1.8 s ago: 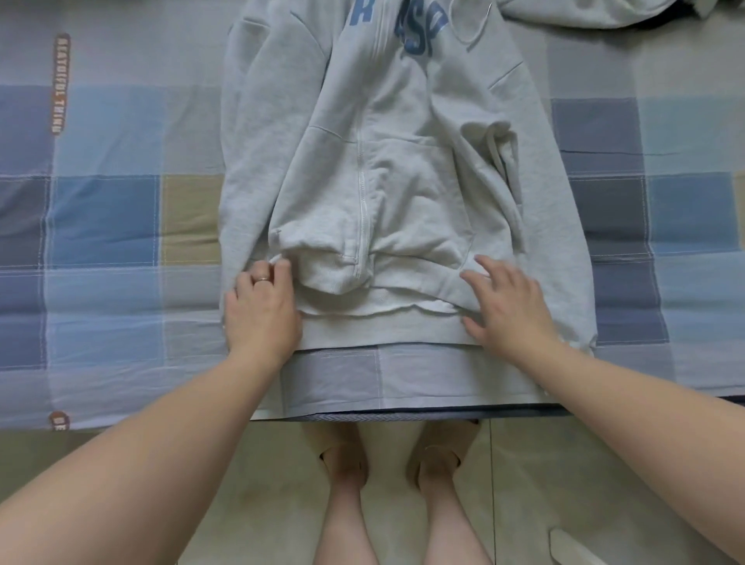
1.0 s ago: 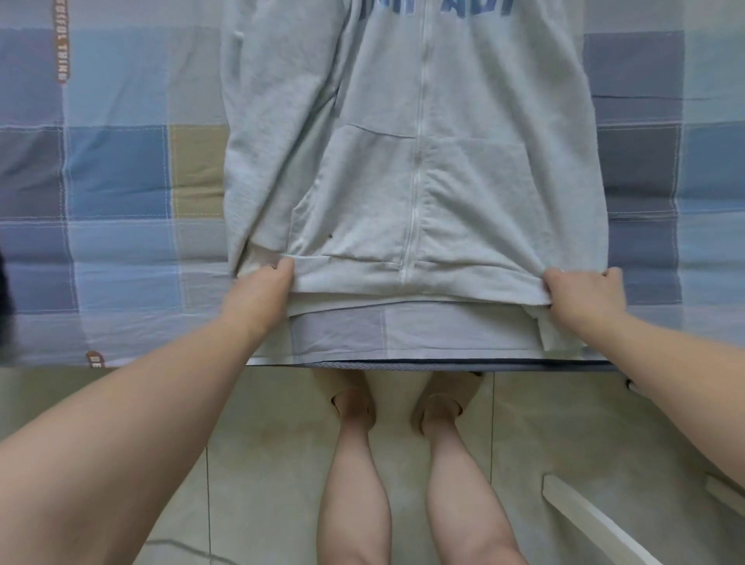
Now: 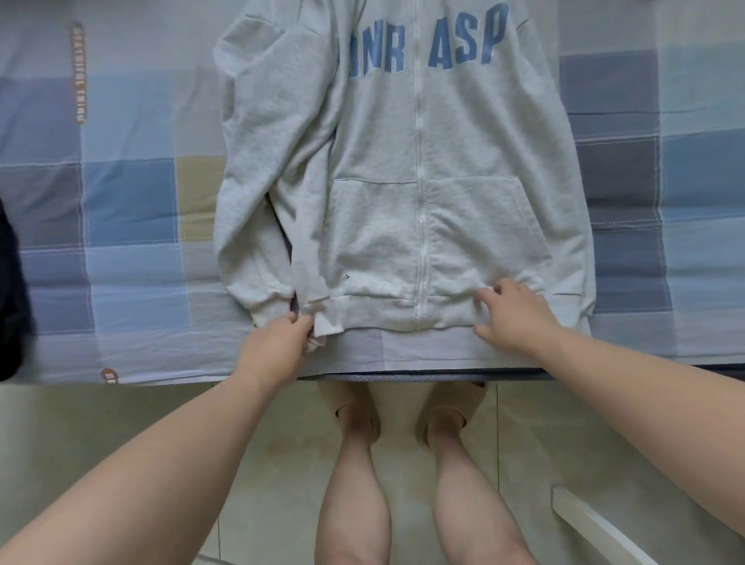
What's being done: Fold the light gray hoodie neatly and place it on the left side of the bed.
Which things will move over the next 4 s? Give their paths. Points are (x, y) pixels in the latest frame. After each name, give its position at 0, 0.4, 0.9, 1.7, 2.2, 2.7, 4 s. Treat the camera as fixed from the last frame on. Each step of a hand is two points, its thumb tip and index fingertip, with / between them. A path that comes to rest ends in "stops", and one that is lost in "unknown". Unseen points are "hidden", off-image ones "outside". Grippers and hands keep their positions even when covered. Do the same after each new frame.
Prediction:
light gray zip hoodie with blue lettering: (417, 126) (403, 121) (136, 33) (143, 45) (124, 27) (105, 36) (402, 123)
left hand: (308, 345)/(305, 331) (259, 245)/(217, 233) outside outside outside outside (334, 325)/(308, 260)
right hand: (476, 325)/(477, 303) (343, 239)/(347, 218) (147, 161)/(162, 119) (80, 84)/(72, 37) (61, 97)/(50, 47) (58, 111)/(42, 56) (441, 326)/(442, 271)

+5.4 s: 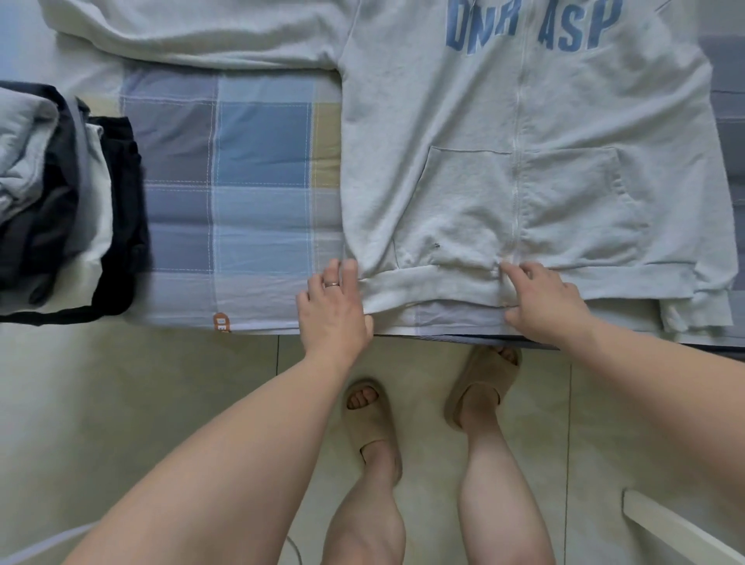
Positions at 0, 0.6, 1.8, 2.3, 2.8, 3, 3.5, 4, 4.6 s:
light gray zip hoodie with blue lettering: (519, 99) (575, 88) outside outside outside outside outside (697, 42) (620, 69)
left hand: (364, 315)/(348, 266) (532, 317)/(532, 279) outside outside outside outside outside outside (566, 296)/(574, 271)
right hand: (509, 309)/(504, 261) (660, 303)/(681, 260) outside outside outside outside outside outside (667, 260)/(672, 268)

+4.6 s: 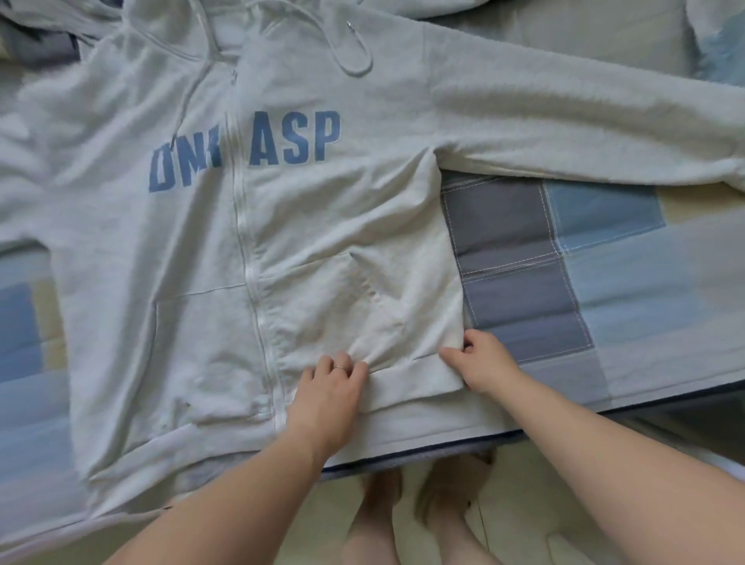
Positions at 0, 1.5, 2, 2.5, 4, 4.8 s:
light gray zip hoodie with blue lettering: (242, 224) (223, 262) (192, 277) (166, 285) (212, 263) (255, 233)
left hand: (342, 417)/(353, 382) (164, 465)/(171, 469) (91, 463)/(115, 465) (89, 482)/(91, 497) (69, 487)/(69, 495) (67, 534)/(90, 513)
right hand: (441, 349)/(450, 355) (361, 423)/(372, 420) (235, 448)/(234, 458) (196, 474)/(191, 481) (168, 493)/(166, 493) (169, 496)/(185, 475)

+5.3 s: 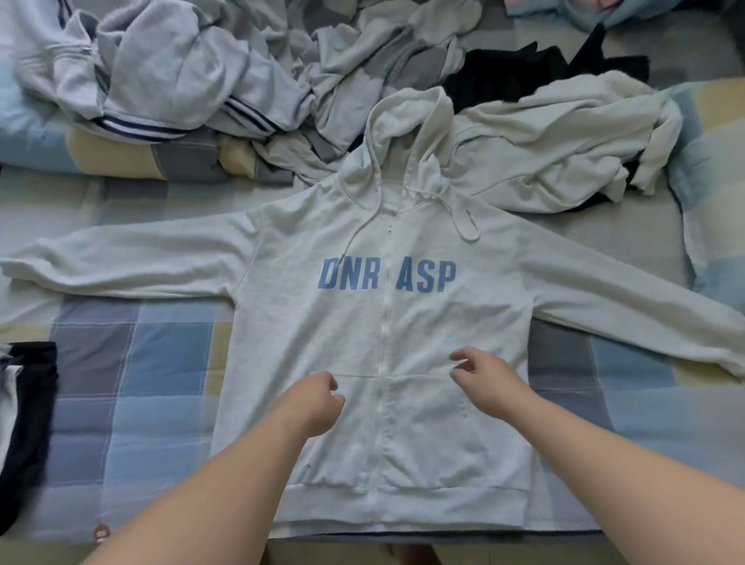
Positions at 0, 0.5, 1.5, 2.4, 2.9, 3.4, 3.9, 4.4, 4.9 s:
light gray zip hoodie with blue lettering: (384, 328) (384, 328) (395, 258) (389, 250) (383, 267) (380, 312) (380, 309) (382, 309) (406, 298)
left hand: (338, 393)/(333, 383) (397, 266)/(388, 261) (378, 119)/(378, 118) (392, 126)/(374, 110) (370, 165)/(370, 154) (365, 244)/(358, 246) (389, 242)/(382, 203) (388, 271)/(382, 216) (477, 280)/(477, 251)
right hand: (456, 368)/(450, 356) (522, 278)/(515, 262) (433, 118)/(437, 119) (434, 123)/(456, 123) (449, 161)/(449, 150) (428, 239)/(431, 244) (394, 249)/(408, 215) (399, 270)/(415, 228) (515, 290)/(531, 267)

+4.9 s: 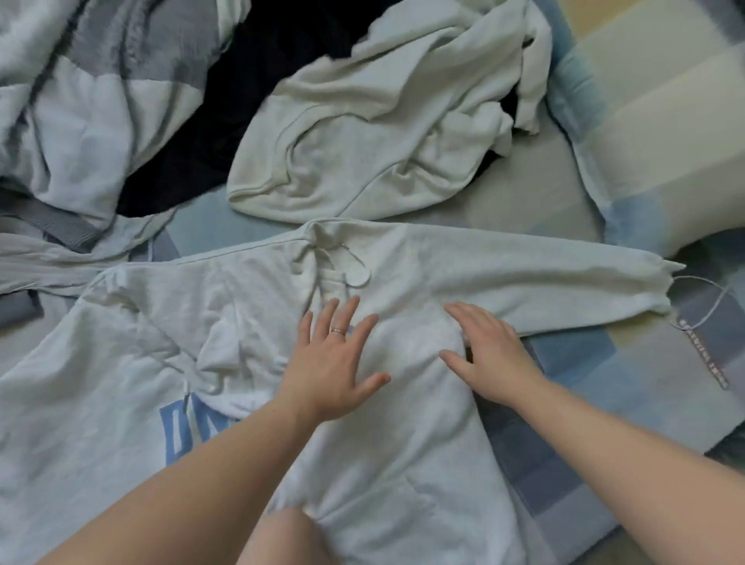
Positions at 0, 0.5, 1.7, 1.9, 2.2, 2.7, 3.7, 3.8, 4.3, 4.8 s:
light gray zip hoodie with blue lettering: (303, 448) (303, 448) (340, 498) (285, 526) outside outside (148, 527) (194, 505) (194, 505) (200, 519)
left hand: (390, 372)/(373, 310) (591, 346)/(601, 299) (544, 383)/(530, 353) (200, 562)/(203, 508) outside outside outside outside outside outside
right hand: (440, 349)/(446, 302) (645, 327)/(665, 315) (612, 336)/(521, 335) (336, 467)/(298, 460) outside outside outside outside outside/(222, 534) outside

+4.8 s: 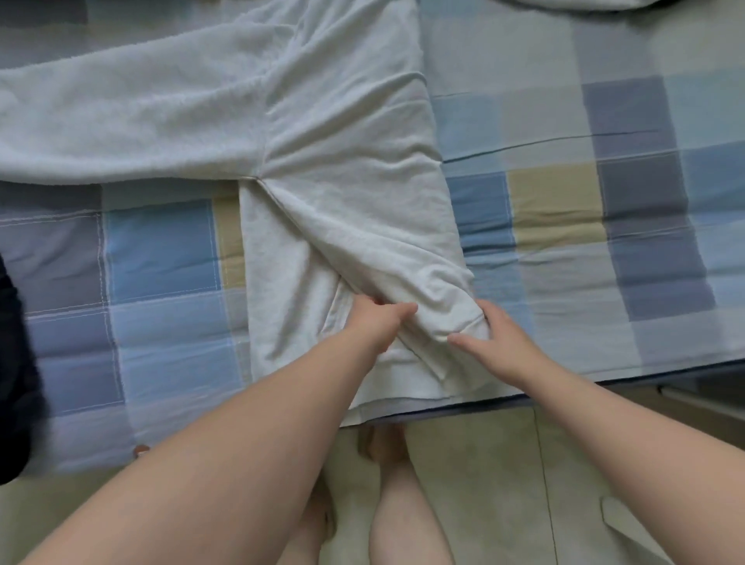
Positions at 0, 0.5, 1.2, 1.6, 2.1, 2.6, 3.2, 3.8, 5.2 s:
light gray zip hoodie with blue lettering: (349, 198) (349, 199) (337, 194) (333, 194) (327, 194) (343, 199) (337, 189) (339, 194) (349, 177)
left hand: (416, 303)/(392, 304) (418, 342)/(413, 343) (271, 375)/(265, 390) (275, 397)/(273, 398) (273, 347)/(256, 339) (271, 216)/(270, 232) (240, 156)/(237, 167) (253, 73)/(242, 48) (289, 37)/(287, 10)
right hand: (448, 336)/(464, 302) (466, 341)/(473, 316) (407, 407)/(388, 356) (422, 407)/(413, 399) (369, 356)/(363, 323) (334, 273)/(320, 239) (336, 213)/(324, 182) (289, 21)/outside (325, 0)/outside

